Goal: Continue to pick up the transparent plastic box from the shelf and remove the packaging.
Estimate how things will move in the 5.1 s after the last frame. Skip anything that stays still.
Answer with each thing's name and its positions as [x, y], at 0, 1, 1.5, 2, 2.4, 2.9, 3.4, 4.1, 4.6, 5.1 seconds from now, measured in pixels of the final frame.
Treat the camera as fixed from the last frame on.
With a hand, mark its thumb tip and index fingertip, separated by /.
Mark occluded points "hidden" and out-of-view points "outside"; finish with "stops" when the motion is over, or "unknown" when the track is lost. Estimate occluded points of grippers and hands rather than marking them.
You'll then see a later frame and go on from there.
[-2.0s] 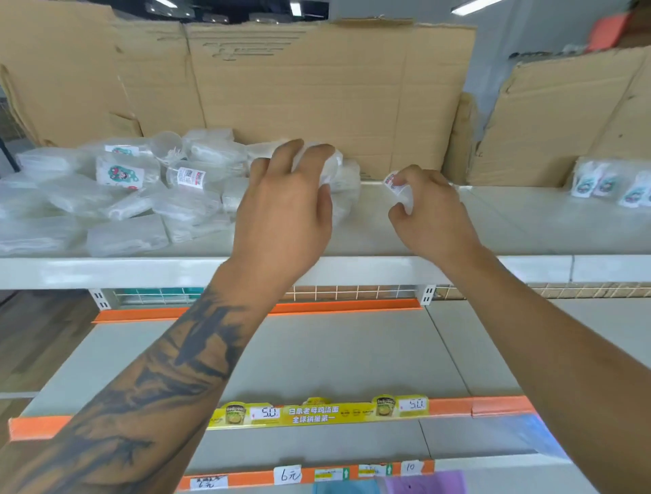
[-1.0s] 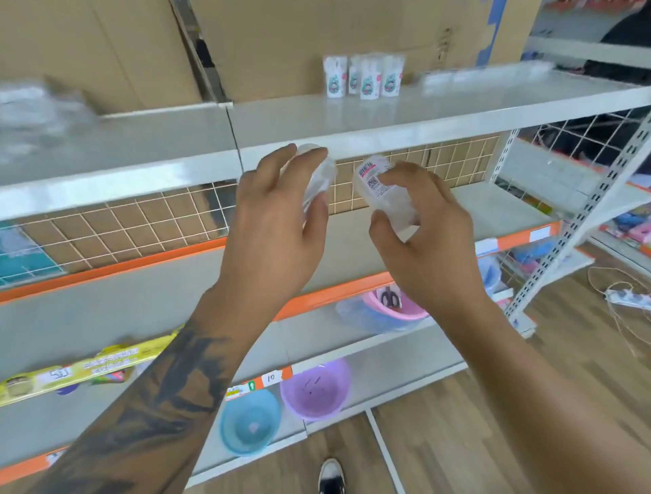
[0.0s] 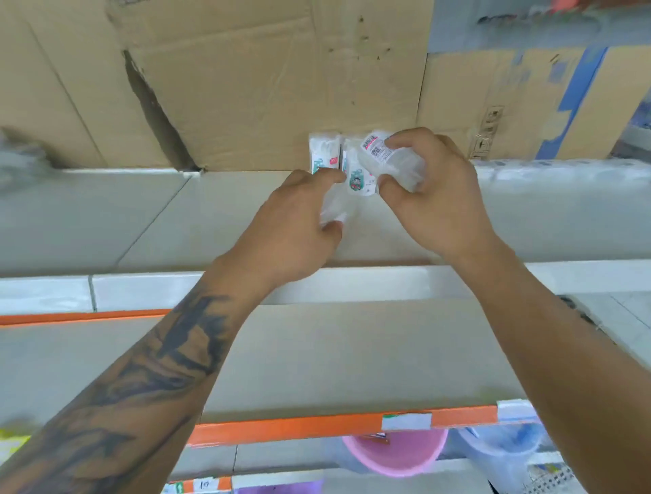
clear cylindrical floss pick container: [393, 160] [328, 97] [323, 138] [333, 157] [330, 165] [332, 173] stops
clear cylindrical floss pick container: [336, 205] [333, 219] [333, 219] [338, 224] [334, 211] [318, 170] [314, 159] [412, 181] [402, 184] [405, 181]
left hand: [339, 219]/[344, 172] [353, 131]/[307, 114] [343, 161]/[316, 147] [367, 200]/[335, 179] [361, 229]/[339, 199] [337, 169]/[313, 169] [300, 137]/[319, 161] [383, 240]/[360, 202] [377, 243]/[357, 217] [364, 227]/[345, 212]
right hand: [384, 179]/[385, 145] [320, 83]/[332, 62] [323, 128]/[324, 106] [330, 150]/[328, 134] [334, 164]/[331, 146] [337, 117]/[334, 120] [329, 143]/[318, 120] [416, 179]/[422, 156] [411, 185]/[410, 160] [411, 192]/[411, 155]

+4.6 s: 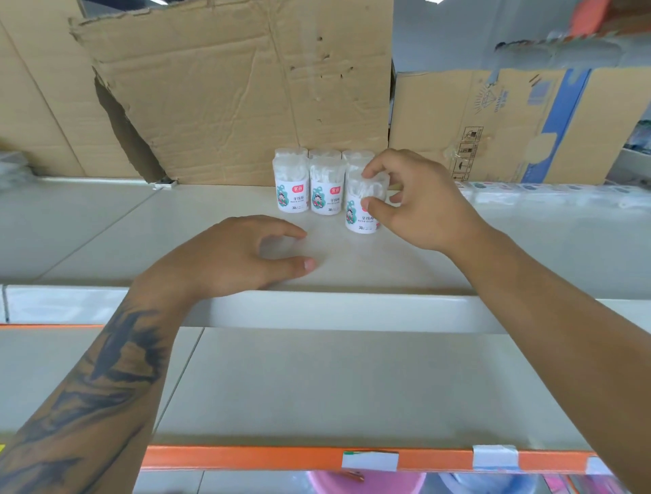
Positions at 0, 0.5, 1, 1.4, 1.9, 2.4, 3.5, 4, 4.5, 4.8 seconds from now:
flat clear plastic floss box: hidden hidden hidden hidden hidden outside outside outside [226, 406] [450, 323]
flat clear plastic floss box: hidden hidden hidden hidden hidden outside outside outside [77, 340] [320, 267]
left hand: [314, 263]/[307, 235] [303, 246]/[292, 229] [29, 348]/[48, 304] outside outside outside outside outside [77, 393]/[116, 289] [353, 292]/[344, 222]
right hand: [366, 203]/[365, 178] [357, 211]/[361, 172] [137, 366]/[183, 307] outside outside outside outside outside [199, 427]/[239, 378] [418, 333]/[451, 291]

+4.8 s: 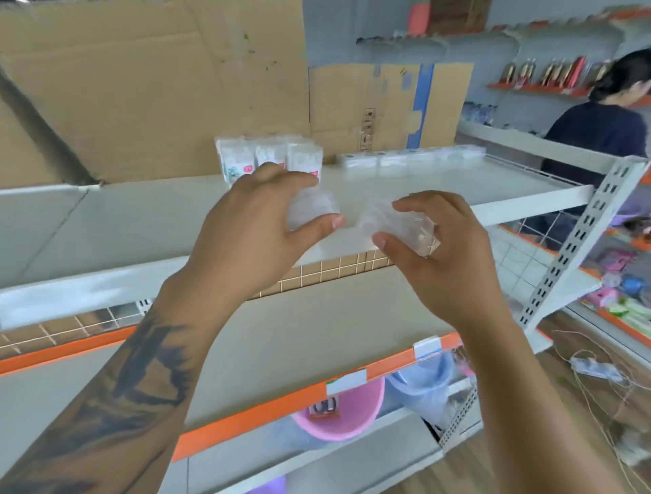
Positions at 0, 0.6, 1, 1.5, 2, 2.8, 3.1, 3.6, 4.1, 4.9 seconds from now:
flat clear plastic floss box: [398, 226] [432, 149] [430, 144] [424, 141] [415, 121] [383, 120] [361, 146] stops
flat clear plastic floss box: [312, 208] [391, 173] [396, 166] [391, 176] [391, 176] [389, 175] [394, 167] [404, 170] [399, 172] [402, 144]
left hand: [343, 214]/[318, 177] [415, 174]/[388, 159] [419, 169]/[393, 159] [421, 143]/[414, 142] [412, 136]/[407, 137] [394, 185]/[379, 164] [393, 183]/[380, 164] [410, 177]/[398, 160] [396, 185]/[390, 167] [400, 137]/[390, 145]
right hand: [381, 238]/[394, 207] [424, 162]/[428, 138] [430, 152]/[421, 132] [428, 122]/[420, 141] [425, 125]/[420, 119] [391, 132]/[386, 112] [370, 153]/[362, 144] [368, 152]/[359, 145] [408, 165]/[404, 152] [420, 135]/[406, 140]

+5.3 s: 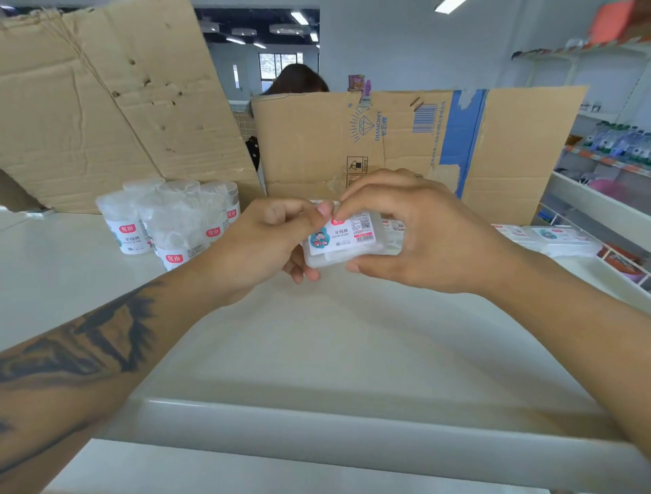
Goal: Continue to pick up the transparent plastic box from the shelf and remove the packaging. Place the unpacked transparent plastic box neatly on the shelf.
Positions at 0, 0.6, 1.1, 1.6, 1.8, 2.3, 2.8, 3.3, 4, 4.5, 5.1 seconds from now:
flat clear plastic floss box: [344, 237] [388, 217] [379, 216] [384, 219] stops
left hand: [326, 206]/[333, 232] [364, 319]/[379, 276] [369, 319]/[381, 274] [357, 304]/[347, 268] [297, 357]/[299, 301] outside outside outside outside outside outside
right hand: [352, 270]/[338, 218] [392, 232]/[385, 210] [385, 226]/[376, 206] [381, 231]/[383, 189] [350, 283]/[355, 227] outside outside outside outside outside outside

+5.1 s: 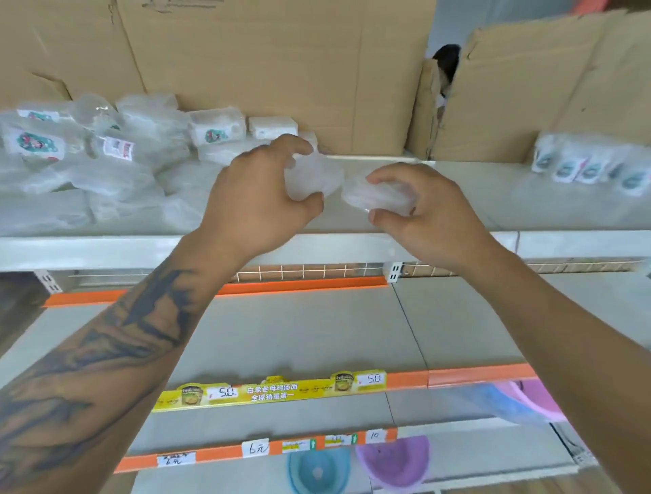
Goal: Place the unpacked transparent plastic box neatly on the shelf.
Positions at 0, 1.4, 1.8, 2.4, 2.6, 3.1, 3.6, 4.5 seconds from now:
flat clear plastic floss box: [377, 196] outside outside outside outside outside outside outside
flat clear plastic floss box: [313, 175] outside outside outside outside stops
left hand: [322, 194]/[310, 151] outside outside outside outside outside outside outside
right hand: [374, 213]/[367, 181] outside outside outside outside outside outside outside

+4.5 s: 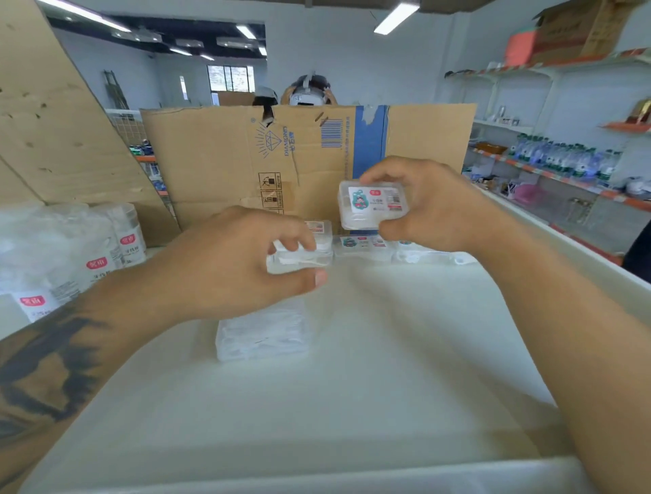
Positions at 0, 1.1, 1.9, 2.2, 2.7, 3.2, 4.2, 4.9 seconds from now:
flat clear plastic floss box: [372, 204] [361, 235] stops
flat clear plastic floss box: [261, 331] [251, 254] [307, 219] [323, 236] [343, 227] [424, 232] [423, 245] [423, 245]
left hand: [333, 276]/[320, 244] [296, 282]/[290, 261] [291, 212]/[307, 229] [312, 265]/[318, 242] [346, 253]/[327, 245] [394, 391]/[411, 325] [338, 296]/[324, 268] unknown
right hand: [382, 232]/[360, 184] [332, 231]/[324, 212] [317, 198]/[341, 200] [314, 208]/[309, 199] [346, 261]/[332, 191] [427, 249]/[409, 215] [371, 222]/[381, 194] outside

